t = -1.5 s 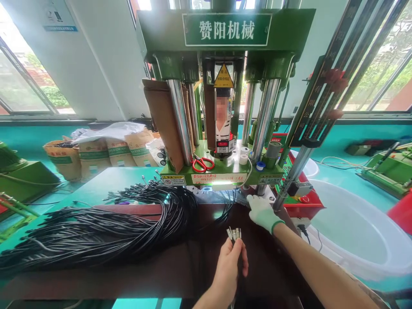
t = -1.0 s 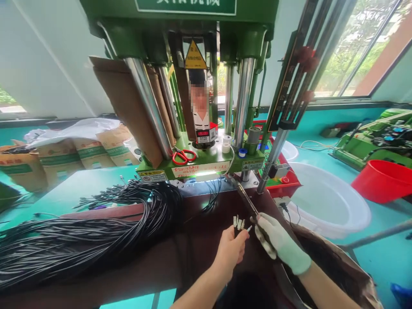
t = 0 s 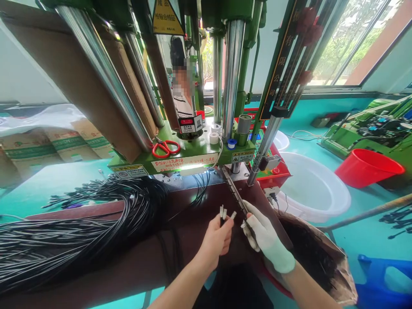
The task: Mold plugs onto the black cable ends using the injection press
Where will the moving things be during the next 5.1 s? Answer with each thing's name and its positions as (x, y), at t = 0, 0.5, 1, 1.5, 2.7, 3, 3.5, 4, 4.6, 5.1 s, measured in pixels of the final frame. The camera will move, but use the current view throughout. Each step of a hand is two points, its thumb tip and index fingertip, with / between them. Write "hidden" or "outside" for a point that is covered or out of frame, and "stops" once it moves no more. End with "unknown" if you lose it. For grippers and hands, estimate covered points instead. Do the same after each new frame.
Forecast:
slotted metal fixture bar: (239, 201) (231, 204) (233, 203) (228, 205) (226, 210) (229, 209) (226, 210) (225, 212) (224, 215) (225, 218)
small bunch of black cables with metal connectors: (227, 221) (228, 222) (211, 219) (223, 220) (222, 224) (224, 224) (222, 224) (222, 227) (220, 228) (222, 232)
left hand: (233, 214)/(227, 222) (238, 220)/(230, 227) (217, 211)/(216, 216) (233, 216)/(226, 223) (222, 211)/(220, 221) (202, 205)/(209, 212) (216, 209)/(215, 226) (212, 209)/(213, 223) (207, 210)/(203, 226) (209, 211)/(205, 226)
right hand: (248, 211)/(242, 201) (243, 217)/(236, 204) (244, 214)/(239, 204) (242, 217)/(236, 206) (240, 222)/(234, 210) (242, 220)/(236, 210) (240, 220)/(234, 210) (239, 223)/(233, 213) (239, 223)/(234, 214) (239, 230)/(233, 218)

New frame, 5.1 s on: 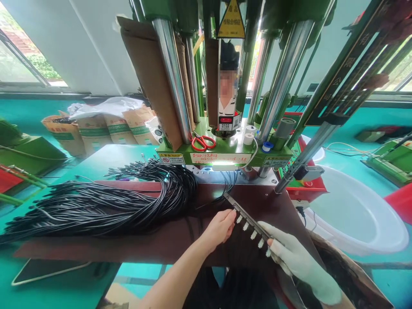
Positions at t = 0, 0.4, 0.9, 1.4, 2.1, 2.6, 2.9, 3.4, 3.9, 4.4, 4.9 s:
slotted metal fixture bar: (251, 221) (261, 213) (228, 192) (230, 192) stops
small bunch of black cables with metal connectors: (248, 233) (256, 222) (231, 199) stops
left hand: (237, 210)/(232, 224) (223, 216)/(224, 218) (208, 211)/(207, 216) (217, 183)/(218, 182) (221, 189)/(219, 192) stops
right hand: (268, 237)/(258, 223) (278, 229)/(269, 220) (247, 188)/(240, 191) (247, 182)/(241, 183) stops

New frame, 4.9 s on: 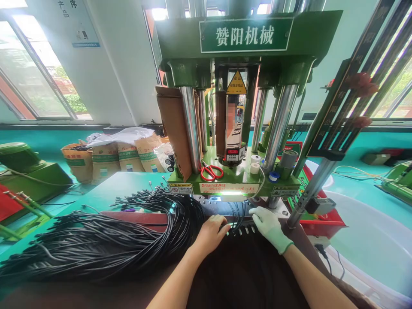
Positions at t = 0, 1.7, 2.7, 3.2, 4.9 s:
left hand: (229, 225)/(228, 227) (229, 225)/(228, 226) (228, 225)/(228, 226) (228, 212)/(221, 204) (250, 210)/(256, 212)
right hand: (255, 215)/(249, 214) (242, 200)/(239, 194) (246, 208)/(246, 209) outside (253, 183)/(248, 188)

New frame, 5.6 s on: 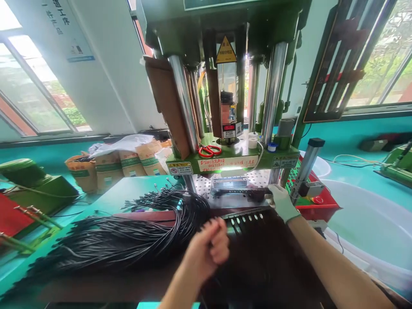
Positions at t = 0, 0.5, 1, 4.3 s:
slotted metal fixture bar: (241, 191) (248, 201) (245, 206) hidden
small bunch of black cables with metal connectors: (243, 225) (243, 225) (243, 225) (237, 203)
small bunch of black cables with molded plugs: (209, 225) (156, 200) hidden hidden
left hand: (217, 222)/(219, 226) (151, 196)/(152, 198) unknown
right hand: (268, 186)/(267, 188) (267, 201)/(265, 197) (269, 204)/(263, 204) (240, 184)/(243, 184)

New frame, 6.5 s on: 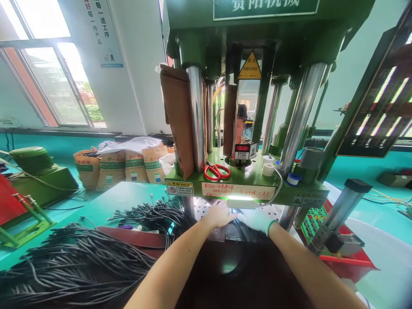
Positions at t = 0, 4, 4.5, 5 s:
large bundle of black cables with molded plugs: (97, 262) (97, 262) (97, 262) (105, 261)
left hand: (237, 214)/(235, 205) outside outside (29, 296)/(5, 295)

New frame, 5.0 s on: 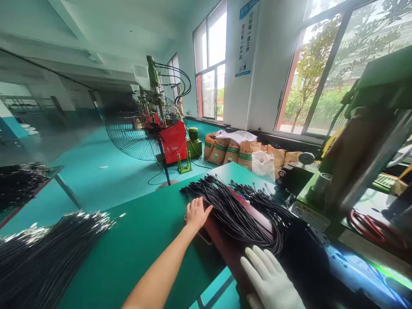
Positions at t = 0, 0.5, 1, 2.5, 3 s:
large bundle of black cables with molded plugs: (233, 213) (247, 211) (244, 214) (228, 199) (228, 199)
large bundle of black cables with metal connectors: (48, 257) (48, 257) (48, 257) outside outside
left hand: (211, 205)/(203, 198) (235, 189)/(227, 183) (232, 188)/(226, 182) unknown
right hand: (257, 290)/(241, 262) (262, 247)/(247, 237) unknown

